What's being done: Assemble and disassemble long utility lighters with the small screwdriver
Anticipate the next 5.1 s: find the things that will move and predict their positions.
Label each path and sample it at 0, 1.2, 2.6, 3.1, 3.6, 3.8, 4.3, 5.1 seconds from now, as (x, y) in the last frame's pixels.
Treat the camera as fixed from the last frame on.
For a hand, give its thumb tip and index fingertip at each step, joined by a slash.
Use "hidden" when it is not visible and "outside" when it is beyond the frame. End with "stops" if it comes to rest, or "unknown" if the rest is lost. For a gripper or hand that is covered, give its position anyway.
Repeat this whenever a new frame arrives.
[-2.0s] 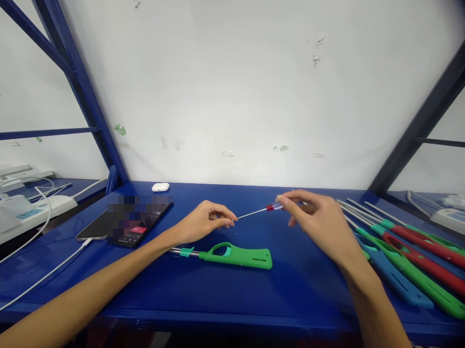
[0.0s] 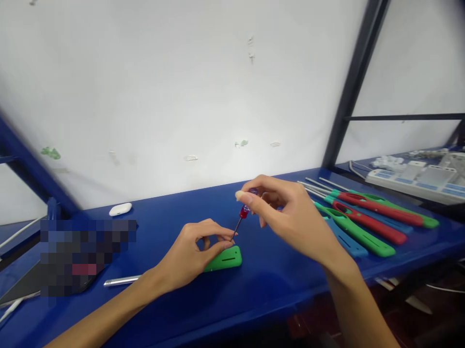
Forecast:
green long utility lighter: (212, 261) (222, 261) (224, 262) (224, 267) (224, 268) (224, 268) stops
small red-handled screwdriver: (243, 215) (241, 218) (235, 229) (240, 228) (235, 230) (236, 230) (235, 235) (236, 237)
left hand: (232, 241)/(238, 239) (240, 245)/(245, 234) (237, 245)/(242, 252) (243, 253)/(241, 252) (243, 252)/(244, 259) (241, 251)/(246, 256) (242, 256)/(245, 263) (239, 260)/(243, 265)
right hand: (236, 194)/(239, 205) (232, 197)/(234, 209) (228, 213)/(215, 205) (217, 216)/(239, 215) (235, 209)/(219, 214) (222, 213)/(226, 217) (232, 219)/(214, 223) (239, 221)/(224, 231)

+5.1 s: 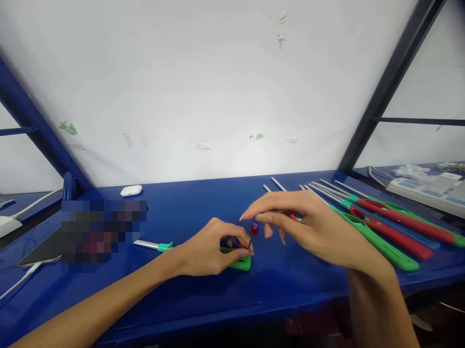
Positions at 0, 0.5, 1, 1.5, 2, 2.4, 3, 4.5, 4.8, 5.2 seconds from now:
green long utility lighter: (232, 262) (233, 262) (233, 263) (233, 263) (234, 262) (233, 262) (233, 261) (233, 259) (231, 255) (186, 255)
small red-handled screwdriver: (254, 230) (251, 216) (248, 226) (242, 228) (245, 228) (242, 229) (243, 228) (242, 232) (257, 223) (264, 196)
left hand: (250, 253)/(253, 258) (250, 252)/(253, 259) (250, 254)/(252, 258) (250, 253)/(253, 259) (252, 253)/(252, 257) (253, 251)/(252, 259) (251, 249)/(254, 258) (249, 252)/(254, 259) (248, 256)/(254, 257) (259, 285)/(264, 275)
right hand: (258, 214)/(241, 222) (238, 222)/(238, 211) (230, 217)/(237, 218) (248, 210)/(234, 208) (228, 217)/(243, 219) (236, 214)/(227, 219) (246, 217)/(227, 218) (237, 212)/(244, 213) (265, 202)/(275, 199) (267, 197)/(263, 194)

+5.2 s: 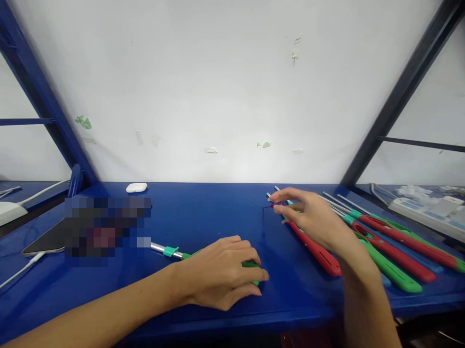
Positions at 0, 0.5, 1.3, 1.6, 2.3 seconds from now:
green long utility lighter: (190, 257) (238, 235) (245, 242) (253, 223) (260, 232)
small red-handled screwdriver: (272, 205) (257, 211) stops
left hand: (262, 294)/(267, 284) (255, 290)/(273, 296) (222, 222)/(234, 215) (221, 222)/(229, 223) (236, 241)/(240, 241)
right hand: (273, 205)/(269, 202) (258, 237)/(251, 235) (250, 245)/(264, 253) (269, 216)/(269, 224) (267, 233)/(269, 230)

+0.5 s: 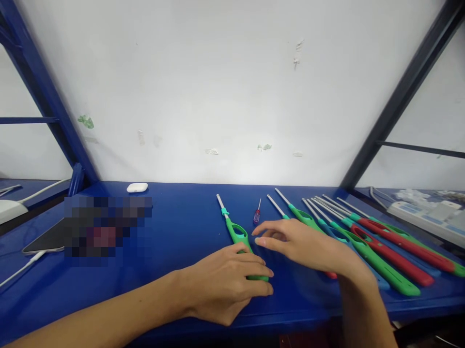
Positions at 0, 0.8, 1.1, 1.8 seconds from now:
green long utility lighter: (238, 236) (245, 243) (254, 224) (261, 233)
left hand: (255, 291)/(272, 297) (222, 223)/(234, 216) (222, 223)/(230, 224) (236, 241)/(240, 242)
right hand: (258, 238)/(251, 236) (251, 246)/(264, 254) (269, 217)/(270, 226) (268, 234)/(269, 232)

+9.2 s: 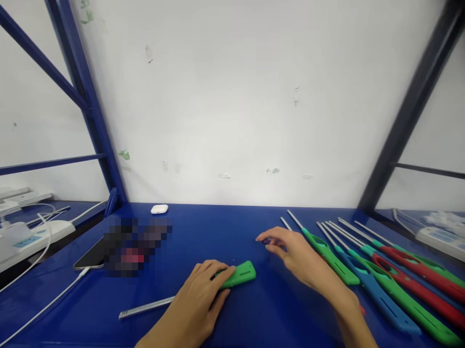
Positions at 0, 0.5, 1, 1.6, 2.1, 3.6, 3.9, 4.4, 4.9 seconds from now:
green long utility lighter: (227, 278) (231, 282) (233, 282) (239, 283) (239, 281) stops
small red-handled screwdriver: (266, 241) (264, 246) (259, 246) (263, 250) (263, 248) (265, 246) stops
left hand: (226, 292)/(242, 272) (226, 291)/(242, 275) (225, 291)/(242, 276) (226, 292)/(246, 284) (229, 285)/(247, 277) (231, 287)/(248, 276) stops
right hand: (271, 248)/(258, 243) (268, 229)/(264, 228) (257, 237)/(256, 233) (262, 237)/(258, 239) (262, 233)/(252, 232) (264, 231)/(259, 230) (259, 237)/(256, 232) (263, 235)/(253, 225) (260, 235)/(254, 228)

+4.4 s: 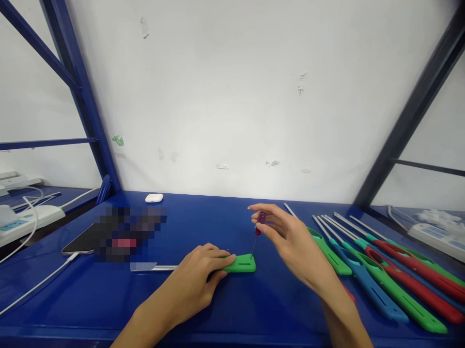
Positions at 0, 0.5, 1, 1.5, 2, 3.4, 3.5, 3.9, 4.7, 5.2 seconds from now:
small red-handled screwdriver: (258, 232) (257, 231) (259, 233) (257, 230) (257, 231) (258, 228) (265, 224) hidden hidden hidden
right hand: (258, 222)/(248, 212) (255, 221)/(249, 215) (258, 220)/(251, 217) (258, 221)/(249, 212) (254, 223)/(250, 216) (257, 220)/(252, 214) (266, 212)/(257, 206) (253, 246)/(252, 252) (260, 253)/(255, 264) (250, 244)/(256, 254)

